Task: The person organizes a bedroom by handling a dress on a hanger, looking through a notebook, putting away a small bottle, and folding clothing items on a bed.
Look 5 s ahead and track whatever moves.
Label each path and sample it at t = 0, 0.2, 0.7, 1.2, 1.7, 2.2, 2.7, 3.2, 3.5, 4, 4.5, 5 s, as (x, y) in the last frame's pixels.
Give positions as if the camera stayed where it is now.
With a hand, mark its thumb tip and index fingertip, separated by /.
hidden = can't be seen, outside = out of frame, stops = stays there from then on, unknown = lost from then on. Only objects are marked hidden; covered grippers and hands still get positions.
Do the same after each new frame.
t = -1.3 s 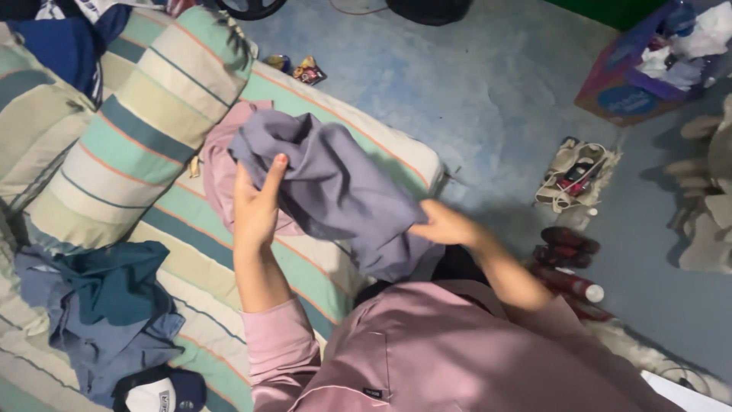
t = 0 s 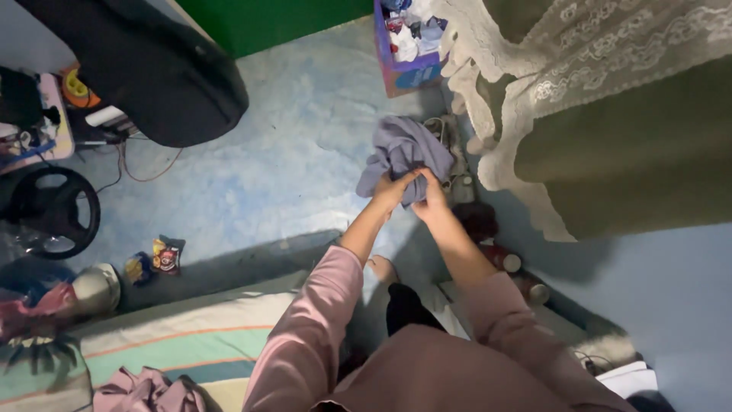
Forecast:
lavender-gray garment: (403, 154) (426, 144) (450, 98) (428, 115) stops
pink garment: (146, 395) (146, 395) (146, 395) (146, 395) (146, 395) (146, 395) (146, 395) (146, 395) outside outside outside outside
left hand: (414, 172)/(406, 171) (411, 159)/(412, 153) (419, 131)/(421, 132) (356, 175)/(368, 170) (220, 386)/(233, 357) outside outside outside outside outside outside outside
right hand: (422, 165)/(416, 164) (436, 151)/(426, 148) (472, 130)/(463, 124) (391, 165)/(382, 160) (276, 308)/(271, 309) outside outside outside outside outside outside outside

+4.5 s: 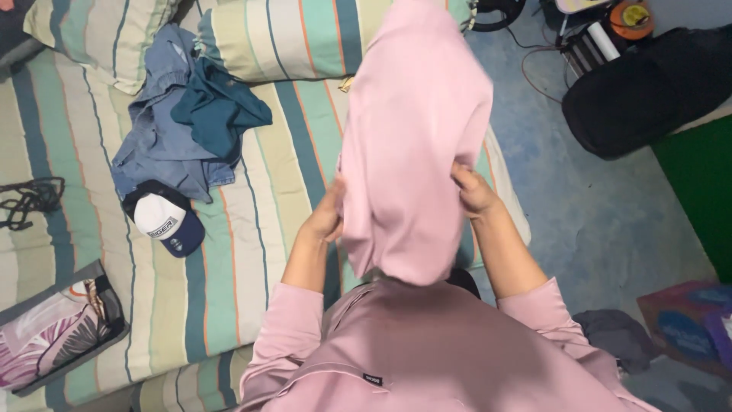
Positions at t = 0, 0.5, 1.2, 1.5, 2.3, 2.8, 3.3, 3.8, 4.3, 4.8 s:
pink garment: (412, 149) (469, 180) outside outside outside outside outside outside hidden hidden
left hand: (345, 174)/(366, 161) (387, 160)/(395, 151) outside outside outside outside outside outside (687, 200)/(681, 200) (641, 148)/(639, 149)
right hand: (448, 154)/(428, 140) (612, 175)/(571, 166) outside (714, 375)/(708, 349) outside outside outside outside outside outside/(727, 149)

